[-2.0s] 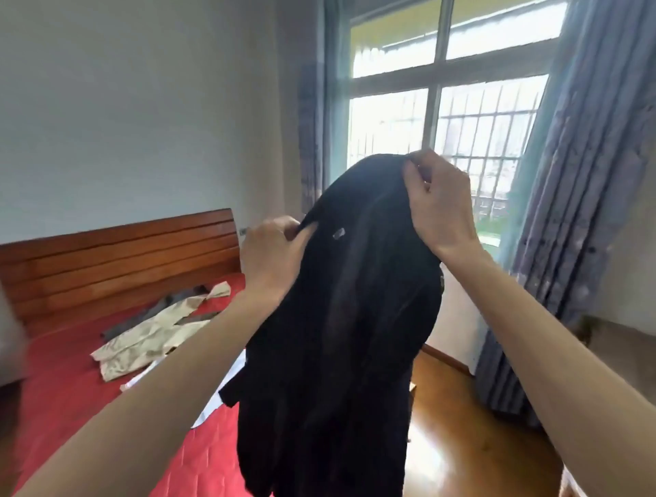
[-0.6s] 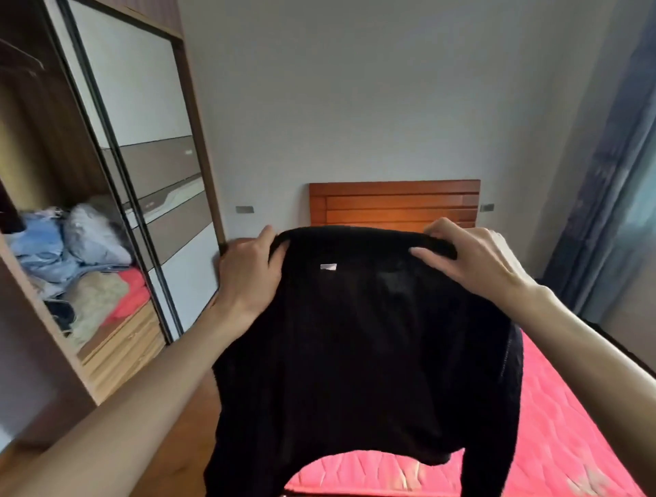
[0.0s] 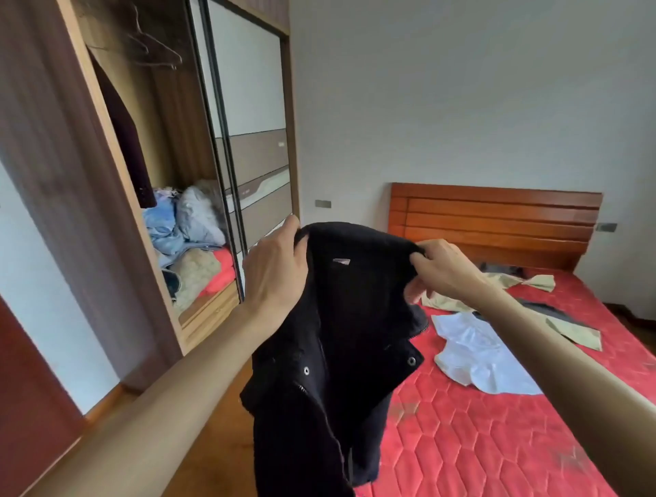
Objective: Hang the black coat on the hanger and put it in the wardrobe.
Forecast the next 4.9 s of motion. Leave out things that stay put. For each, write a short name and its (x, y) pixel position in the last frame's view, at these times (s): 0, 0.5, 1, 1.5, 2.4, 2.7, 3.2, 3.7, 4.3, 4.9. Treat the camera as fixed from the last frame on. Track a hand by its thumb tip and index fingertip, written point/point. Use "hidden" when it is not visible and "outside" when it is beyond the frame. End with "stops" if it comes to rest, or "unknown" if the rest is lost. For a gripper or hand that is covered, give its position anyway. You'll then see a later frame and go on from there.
black coat: (333, 364) (283, 289) (253, 249) (217, 218) (224, 175) (218, 167) (202, 161) (185, 152) (165, 129) (152, 122)
left hand: (304, 231)/(298, 240) (235, 199)/(228, 202) (204, 186)/(204, 200) (186, 166)/(186, 180) (191, 141)/(193, 155) (186, 131)/(184, 146) (169, 123)/(169, 137) (152, 111)/(158, 125) (138, 68)/(137, 81) (138, 66)/(132, 77)
right hand: (420, 261)/(419, 275) (319, 218)/(323, 220) (275, 185)/(284, 193) (241, 158)/(250, 170) (234, 139)/(235, 152) (227, 133)/(225, 146) (209, 124)/(206, 136) (188, 116)/(187, 129) (169, 85)/(170, 100) (132, 44)/(124, 35)

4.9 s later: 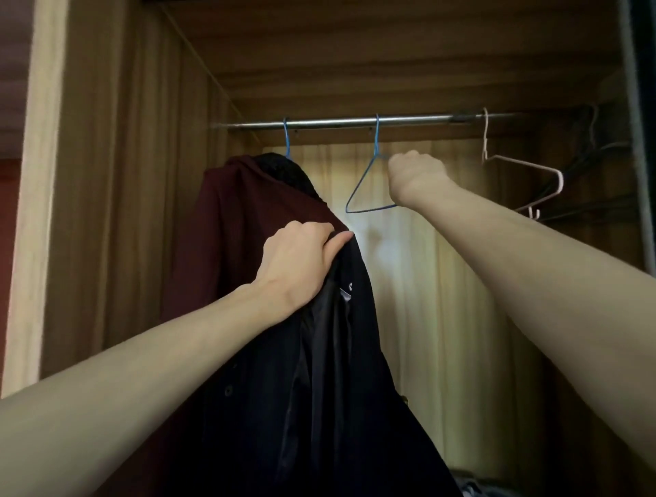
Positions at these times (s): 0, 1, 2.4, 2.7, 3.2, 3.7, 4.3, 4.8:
black coat: (318, 400) (247, 494) outside outside outside outside outside outside
blue wire hanger: (381, 182) (382, 302) outside outside outside outside outside outside
left hand: (349, 228)/(319, 257) (280, 260)/(253, 294) (334, 386)/(286, 439) (406, 463)/(361, 489) outside/(414, 446) (370, 460)/(348, 454) (322, 472)/(248, 472) outside
right hand: (407, 180)/(400, 167) (376, 253)/(371, 282) outside (430, 492)/outside outside outside outside outside

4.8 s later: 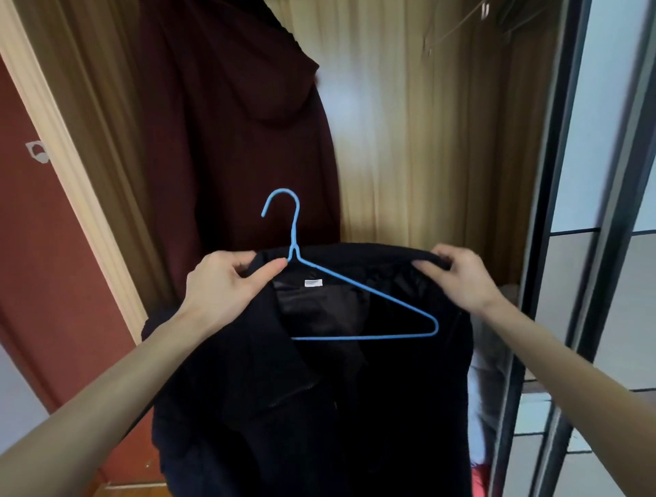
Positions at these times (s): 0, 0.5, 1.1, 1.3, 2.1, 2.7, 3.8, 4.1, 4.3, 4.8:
black coat: (323, 400) (352, 377) (368, 385) (365, 382) (381, 386) (395, 370) (396, 401) (383, 389) (379, 392) (371, 392)
blue wire hanger: (308, 297) (335, 264) (370, 277) (365, 267) (370, 272) (409, 251) (379, 283) (363, 263) (358, 266) (344, 264)
left hand: (284, 259)/(243, 283) (309, 234)/(279, 254) (352, 237)/(319, 254) (330, 260)/(310, 260) (285, 264)/(262, 276) (253, 256)/(252, 282) (358, 252)/(337, 274) (343, 236)/(328, 259) (337, 242)/(323, 266) (321, 240)/(311, 264)
right hand: (415, 262)/(431, 274) (437, 216)/(423, 214) (408, 273)/(433, 281) (413, 253)/(434, 267) (426, 253)/(433, 270) (466, 237)/(457, 243) (447, 257)/(449, 257) (422, 325)/(461, 324) (426, 309)/(442, 306) (430, 290)/(456, 291)

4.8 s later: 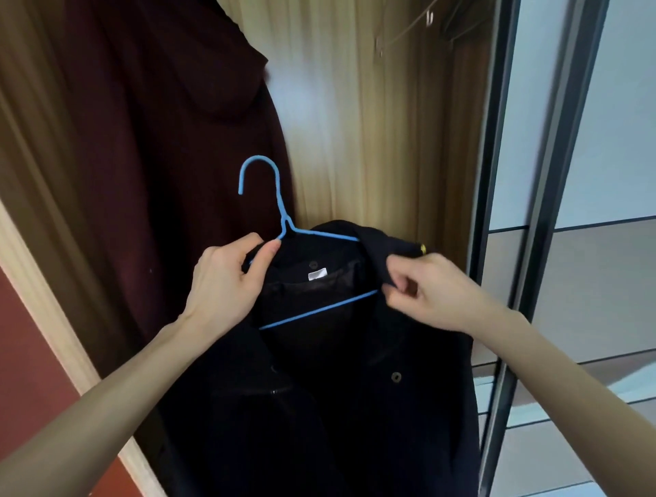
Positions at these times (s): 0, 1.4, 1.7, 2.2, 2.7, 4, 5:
black coat: (328, 395) (380, 326) (376, 257) (339, 165) (325, 123) (319, 108) (315, 152)
blue wire hanger: (299, 266) (342, 202) (347, 119) (308, 24) outside outside outside
left hand: (274, 242)/(264, 267) (313, 176)/(292, 200) (312, 103)/(304, 120) (299, 76)/(282, 33) (287, 17)/outside (282, 2)/outside (303, 194)/(292, 160)
right hand: (384, 289)/(408, 288) (393, 188)/(402, 196) (392, 93)/(395, 91) outside/(365, 4) outside outside (358, 186)/(380, 146)

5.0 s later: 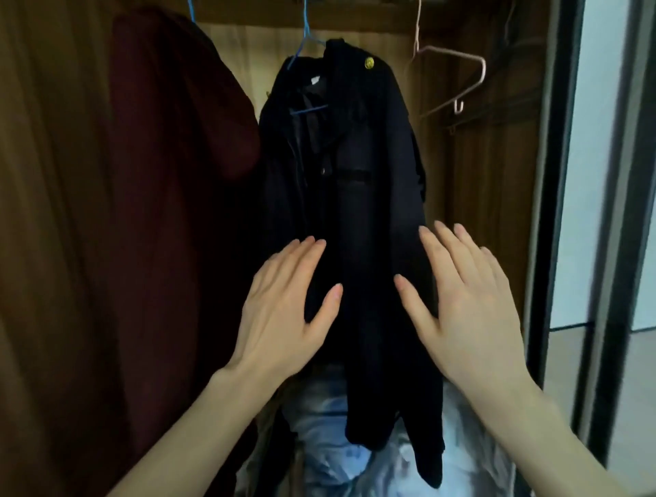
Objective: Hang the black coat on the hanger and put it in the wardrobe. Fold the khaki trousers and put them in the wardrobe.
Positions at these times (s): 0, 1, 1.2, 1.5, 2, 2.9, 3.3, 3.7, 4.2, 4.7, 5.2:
left hand: (334, 286)/(318, 243) outside outside unknown
right hand: (404, 279)/(428, 233) outside unknown

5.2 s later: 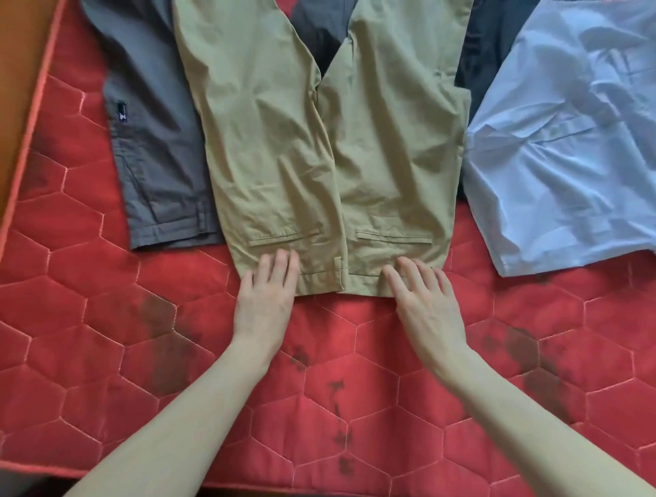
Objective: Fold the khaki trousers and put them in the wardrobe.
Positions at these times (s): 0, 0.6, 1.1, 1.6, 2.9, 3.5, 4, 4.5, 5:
khaki trousers: (328, 128) (345, 82) hidden hidden hidden hidden hidden hidden hidden
left hand: (276, 287)/(287, 255) (177, 283)/(186, 267) unknown
right hand: (410, 299)/(395, 272) (558, 243)/(549, 239) unknown

